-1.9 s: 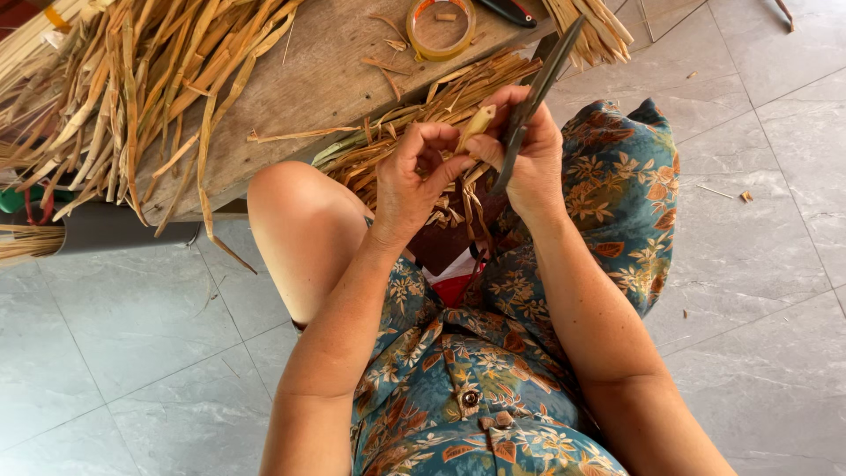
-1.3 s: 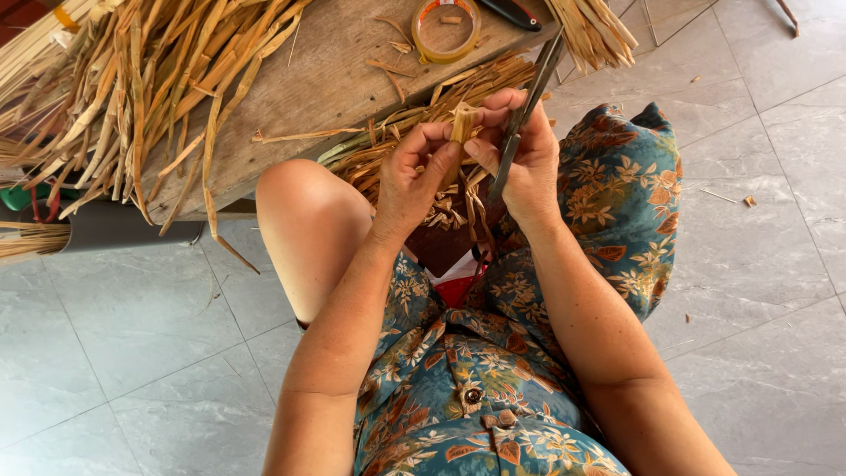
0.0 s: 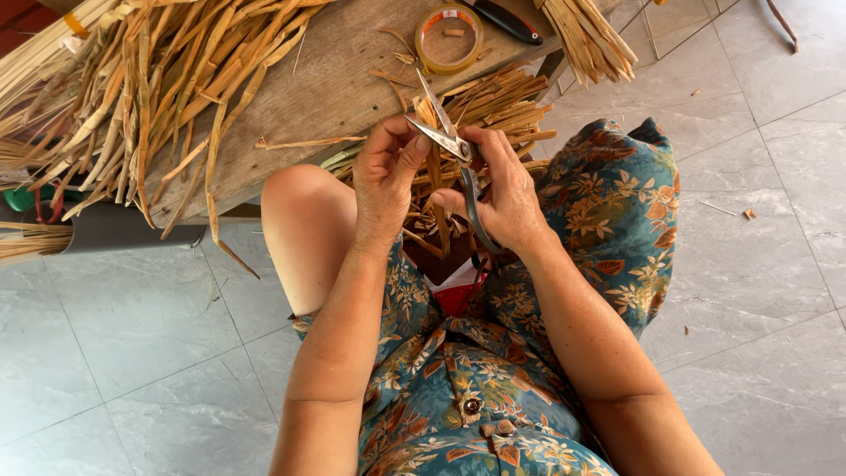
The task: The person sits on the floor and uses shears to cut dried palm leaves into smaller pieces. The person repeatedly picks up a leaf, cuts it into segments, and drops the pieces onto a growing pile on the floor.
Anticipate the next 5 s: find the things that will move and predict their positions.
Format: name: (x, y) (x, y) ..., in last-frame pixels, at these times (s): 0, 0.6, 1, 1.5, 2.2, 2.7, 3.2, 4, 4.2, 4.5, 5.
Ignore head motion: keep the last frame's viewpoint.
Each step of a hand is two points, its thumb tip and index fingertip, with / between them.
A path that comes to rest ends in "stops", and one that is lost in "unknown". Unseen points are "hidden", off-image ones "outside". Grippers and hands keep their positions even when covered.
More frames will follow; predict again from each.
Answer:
large metal shears: (463, 151) (463, 160) (463, 156) (626, 91) (579, 106) (531, 123) (547, 125) (421, 184) (450, 156) (480, 140) (587, 97)
dried palm leaf strip: (436, 185) (440, 196) (440, 195) (526, 163) (438, 220) (396, 185) (416, 178) (361, 198) (361, 176) (351, 171) hidden
left hand: (424, 140)/(423, 129) (429, 136)/(428, 133) (437, 140)/(437, 136) (502, 199)/(514, 213) (397, 149)/(420, 128) (405, 159)/(404, 142) (420, 184)/(422, 159) (221, 165)/(242, 130) (284, 178)/(265, 130) (363, 147)/(386, 140) (295, 23)/(298, 31)
right hand: (427, 200)/(464, 129) (430, 192)/(463, 148) (434, 185)/(454, 157) (618, 96)/(607, 87) (552, 123)/(564, 107) (496, 161)/(528, 115) (512, 145)/(534, 120) (434, 213)/(434, 177) (453, 193)/(462, 159) (469, 168)/(482, 145) (551, 109)/(566, 100)

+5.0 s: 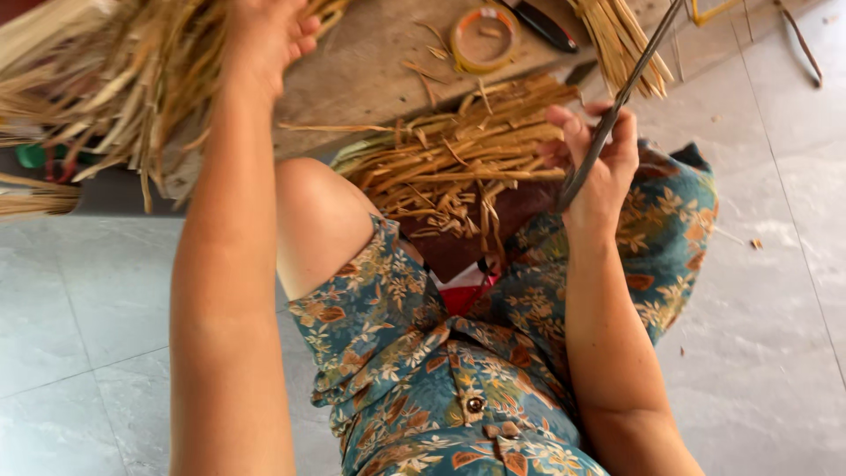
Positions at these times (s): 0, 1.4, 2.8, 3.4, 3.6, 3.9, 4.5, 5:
large metal shears: (615, 112) (555, 144) (475, 163) (481, 165) (480, 165) (483, 162) (592, 130) (810, 155)
dried palm leaf strip: hidden (493, 162) (451, 159) (455, 164) (458, 164) (463, 163) (521, 160) (571, 148)
left hand: (327, 8)/(330, 16) (489, 174)/(485, 156) (445, 134)/(445, 140) (455, 132)/(452, 142) (459, 137)/(455, 146) (464, 142)/(459, 149) (482, 180)/(495, 190) (360, 124)/(376, 104)
right hand: (577, 121)/(593, 113) (499, 156)/(529, 128) (438, 206)/(477, 157) (448, 193)/(474, 169) (449, 190)/(477, 169) (451, 187)/(477, 167) (550, 134)/(565, 126) (792, 130)/(803, 117)

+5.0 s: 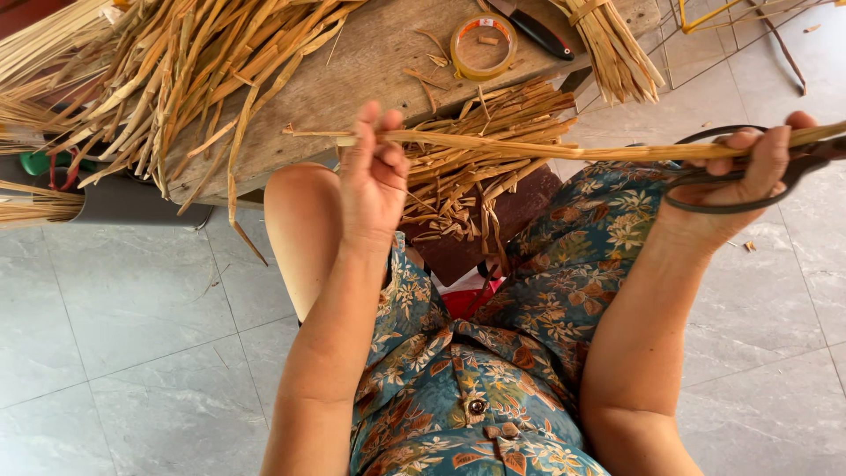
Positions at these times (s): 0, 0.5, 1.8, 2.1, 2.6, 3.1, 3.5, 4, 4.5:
large metal shears: (800, 156) (549, 141) (551, 143) (599, 125) (616, 120) (618, 116) (683, 132) (664, 131) (659, 136)
dried palm leaf strip: (568, 151) (460, 227) (405, 231) (394, 225) (379, 212) (379, 209) (303, 41) hidden hidden
left hand: (362, 130)/(377, 111) (393, 137)/(396, 114) (353, 125)/(343, 104) (352, 135)/(314, 117) (466, 214)/(470, 203) (466, 218)/(468, 209) (324, 85)/(305, 75) unknown
right hand: (781, 133)/(791, 120) (542, 161)/(545, 140) (523, 152)/(539, 146) (563, 129)/(577, 119) (582, 118)/(592, 115) (585, 117)/(594, 113) (657, 121)/(660, 111) (639, 125)/(640, 114) (637, 128)/(639, 116)

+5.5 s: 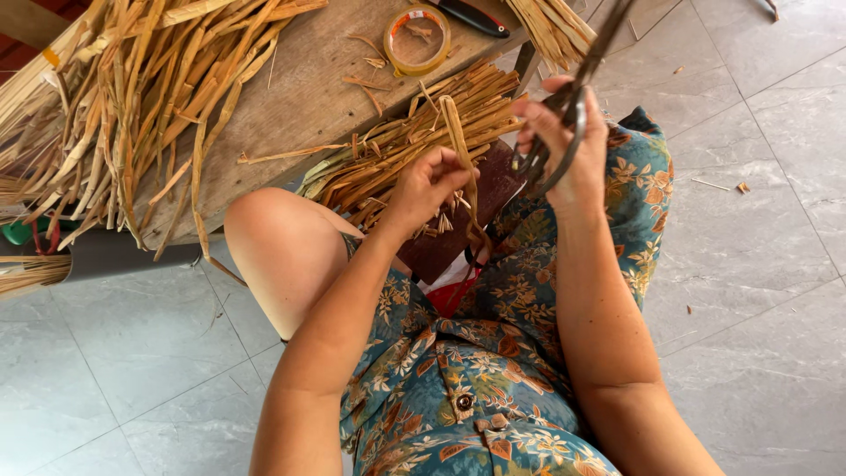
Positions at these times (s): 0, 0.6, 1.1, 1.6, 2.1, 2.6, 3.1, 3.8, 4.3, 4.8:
large metal shears: (576, 93) (499, 114) (450, 148) (444, 153) (442, 157) (444, 156) (514, 118) (633, 80) (524, 117) (486, 143)
dried palm leaf strip: (467, 172) (467, 185) (435, 164) (431, 164) (431, 166) (431, 164) (486, 171) (477, 167) (393, 205) (402, 177)
left hand: (467, 175)/(466, 171) (457, 173)/(463, 170) (424, 152)/(424, 150) (421, 152)/(419, 153) (422, 151)/(422, 154) (424, 151)/(423, 154) (439, 163)/(458, 182) (358, 135)/(374, 119) (361, 134)/(370, 120) (416, 164)/(416, 149)
right hand: (531, 101)/(544, 85) (465, 152)/(478, 122) (425, 189)/(450, 141) (418, 200)/(449, 140) (418, 199)/(447, 157) (424, 190)/(444, 166) (486, 128)/(494, 120) (595, 114)/(579, 96) (493, 139)/(514, 107) (459, 174)/(481, 134)

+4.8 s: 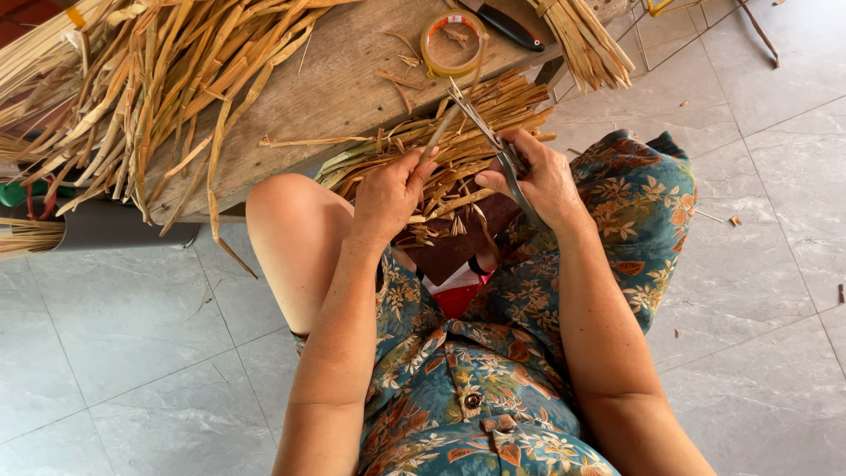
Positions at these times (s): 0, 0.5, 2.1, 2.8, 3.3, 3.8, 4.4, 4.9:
large metal shears: (504, 153) (484, 150) (540, 124) (567, 124) (600, 118) (592, 116) (556, 123) (521, 137)
dried palm leaf strip: hidden hidden hidden hidden hidden hidden (487, 160) (453, 165)
small leaf scraps: (400, 81) (400, 81) (400, 81) (412, 102) hidden hidden hidden hidden
left hand: (433, 167)/(432, 152) (422, 151)/(433, 142) outside (398, 110)/(409, 81) (462, 233)/(465, 219) (464, 167)/(461, 164) (472, 177)/(478, 167) (456, 150)/(459, 147)
right hand: (474, 181)/(499, 144) (459, 192)/(468, 157) (512, 143)/(529, 129) (534, 139)/(549, 125) (568, 123)/(581, 111) (561, 120)/(572, 108) (512, 142)/(533, 115) (478, 161)/(499, 124)

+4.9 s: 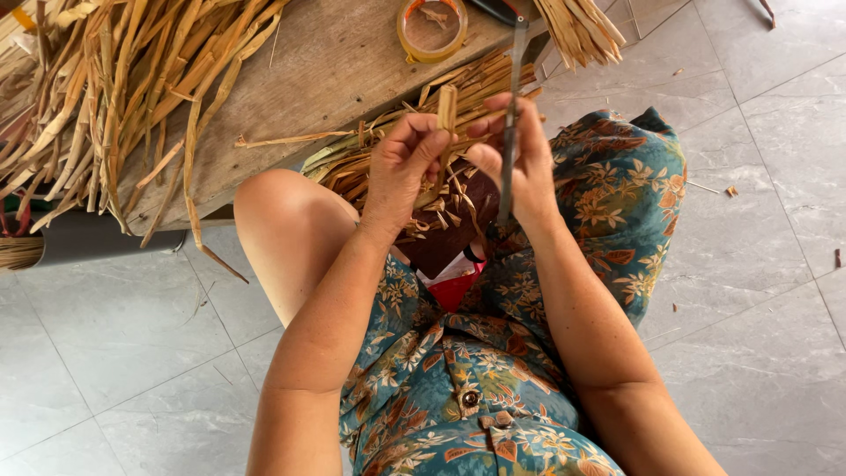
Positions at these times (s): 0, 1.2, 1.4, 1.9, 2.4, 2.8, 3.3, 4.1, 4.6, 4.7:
large metal shears: (510, 119) (463, 139) (459, 143) (455, 149) (463, 148) (510, 118) (698, 88) (495, 120) (491, 134) (490, 132)
dried palm leaf strip: (442, 152) (433, 146) (435, 147) (437, 149) (443, 155) (477, 139) (529, 126) (400, 203) (410, 169) (408, 166)
left hand: (443, 136)/(446, 133) (427, 131)/(432, 129) (426, 129)/(428, 135) (426, 128)/(424, 138) (438, 131)/(436, 141) (457, 148)/(466, 152) (401, 122)/(407, 88) (408, 132)/(415, 126) (437, 155)/(433, 143) (431, 149)/(431, 138)
right hand: (467, 148)/(487, 106) (434, 177)/(467, 125) (428, 180)/(464, 125) (426, 184)/(454, 143) (438, 176)/(454, 150) (481, 132)/(493, 117) (665, 76)/(685, 62) (468, 155)/(495, 112) (462, 162)/(483, 134) (462, 161)/(480, 137)

